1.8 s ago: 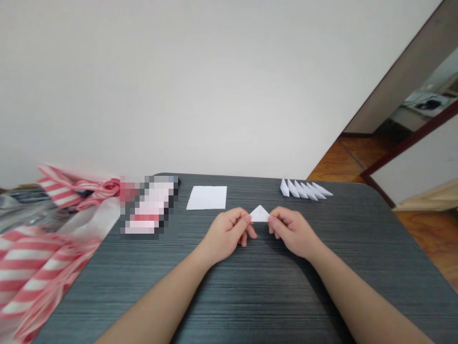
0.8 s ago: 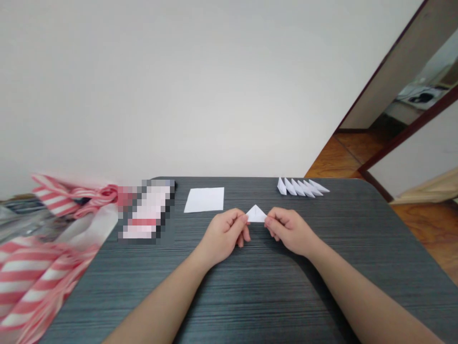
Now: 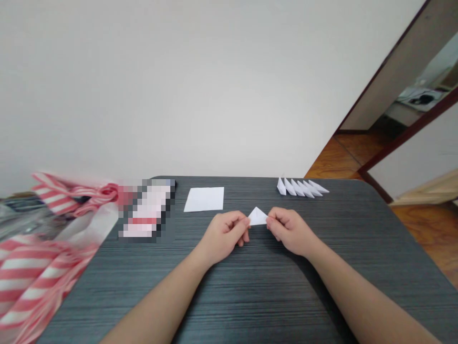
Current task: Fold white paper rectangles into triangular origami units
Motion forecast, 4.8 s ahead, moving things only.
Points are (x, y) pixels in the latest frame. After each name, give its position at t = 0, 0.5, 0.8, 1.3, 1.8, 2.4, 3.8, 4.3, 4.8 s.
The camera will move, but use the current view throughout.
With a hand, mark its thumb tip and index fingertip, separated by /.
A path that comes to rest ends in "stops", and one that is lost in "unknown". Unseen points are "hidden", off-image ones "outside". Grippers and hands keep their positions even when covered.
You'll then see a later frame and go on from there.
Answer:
left hand: (251, 221)/(248, 234) (253, 225)/(259, 214) (259, 236)/(259, 224) (256, 234)/(257, 224) (256, 232)/(254, 221) (255, 232)/(254, 221) (250, 220)/(252, 209) (252, 225)/(253, 212) (254, 224)/(253, 233)
right hand: (267, 221)/(274, 232) (263, 221)/(268, 233) (262, 221)/(265, 232) (257, 230)/(259, 233) (259, 229)/(259, 230) (259, 227)/(254, 222) (261, 224)/(253, 220) (255, 230)/(255, 225) (256, 228)/(260, 236)

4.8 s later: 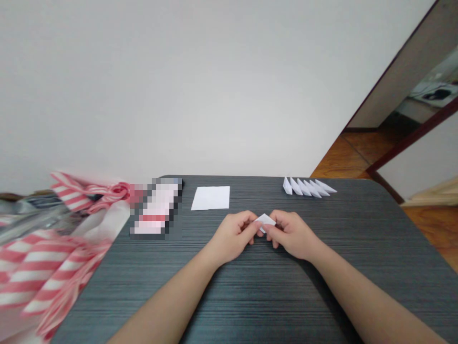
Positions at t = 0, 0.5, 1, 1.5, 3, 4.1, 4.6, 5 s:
folded white paper: (265, 222) (265, 231) (266, 231) (266, 232) (262, 225) (263, 222) (265, 223) (261, 224)
left hand: (262, 223)/(261, 232) (265, 227)/(261, 242) (264, 228)/(261, 243) (263, 228)/(261, 243) (262, 224)/(259, 239) (259, 221)/(256, 238) (261, 222)/(257, 239) (259, 221)/(257, 235)

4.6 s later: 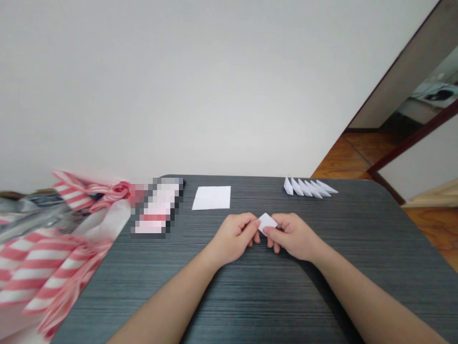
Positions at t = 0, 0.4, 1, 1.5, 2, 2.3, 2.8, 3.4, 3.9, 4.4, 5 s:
left hand: (262, 222)/(258, 240) (260, 221)/(258, 235) (261, 221)/(264, 227) (260, 220)/(261, 233) (266, 232)/(267, 231) (262, 224)/(263, 234) (261, 225)/(262, 236) (261, 224)/(263, 236) (260, 225)/(261, 238) (261, 223)/(262, 235) (261, 225)/(260, 240)
right hand: (264, 231)/(267, 240) (265, 233)/(267, 231) (267, 231)/(266, 230) (271, 223)/(271, 230) (271, 219)/(272, 225) (270, 221)/(272, 227) (268, 221)/(268, 228) (268, 224)/(269, 232) (267, 226)/(270, 235) (268, 222)/(273, 231) (266, 225)/(270, 237)

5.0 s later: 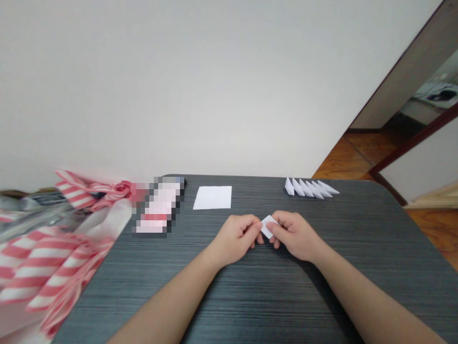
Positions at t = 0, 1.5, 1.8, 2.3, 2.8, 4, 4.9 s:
left hand: (262, 226)/(261, 240) (262, 224)/(257, 241) (261, 222)/(256, 237) (258, 220)/(254, 236) (257, 219)/(254, 234) (262, 223)/(264, 229) (257, 222)/(261, 220)
right hand: (267, 226)/(271, 237) (267, 226)/(273, 239) (268, 224)/(276, 239) (270, 223)/(277, 237) (271, 220)/(278, 236) (269, 226)/(271, 232) (271, 224)/(265, 219)

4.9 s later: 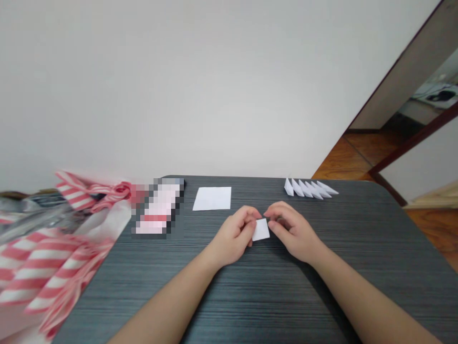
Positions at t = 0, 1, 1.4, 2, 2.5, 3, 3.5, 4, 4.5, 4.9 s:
folded white paper: (260, 229) (262, 226) (260, 226) (262, 225) (262, 223) (263, 224) (263, 224) (266, 220) stops
left hand: (256, 222)/(260, 221) (261, 220)/(260, 228) (259, 219)/(258, 229) (261, 223)/(261, 236) (263, 226)/(262, 233) (262, 228)/(263, 233) (263, 229)/(264, 233) (262, 224)/(259, 239) stops
right hand: (270, 225)/(265, 220) (269, 226)/(263, 227) (265, 234)/(259, 230) (269, 225)/(269, 231) (268, 225)/(266, 218) (267, 225)/(272, 235) (268, 224)/(274, 236) (271, 220)/(277, 234) stops

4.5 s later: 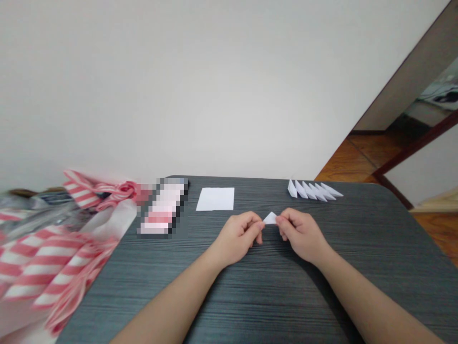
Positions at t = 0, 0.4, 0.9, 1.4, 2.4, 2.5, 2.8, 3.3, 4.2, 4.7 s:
folded white paper: (270, 219) (270, 220) (268, 221) (268, 224) (264, 224) (264, 223) (264, 223) (265, 226) stops
left hand: (264, 224)/(261, 237) (263, 225)/(260, 239) (265, 224)/(260, 238) (268, 228)/(261, 243) (265, 226)/(257, 243) (264, 225)/(257, 241) (263, 225)/(256, 241) (263, 223)/(261, 237) (265, 225)/(264, 226) (271, 238)/(268, 233)
right hand: (277, 219)/(283, 234) (276, 219)/(283, 234) (273, 221)/(280, 236) (270, 228)/(276, 240) (268, 227)/(275, 241) (268, 227)/(274, 240) (270, 227)/(277, 241) (271, 228)/(277, 240) (272, 225)/(278, 237) (269, 230)/(269, 234)

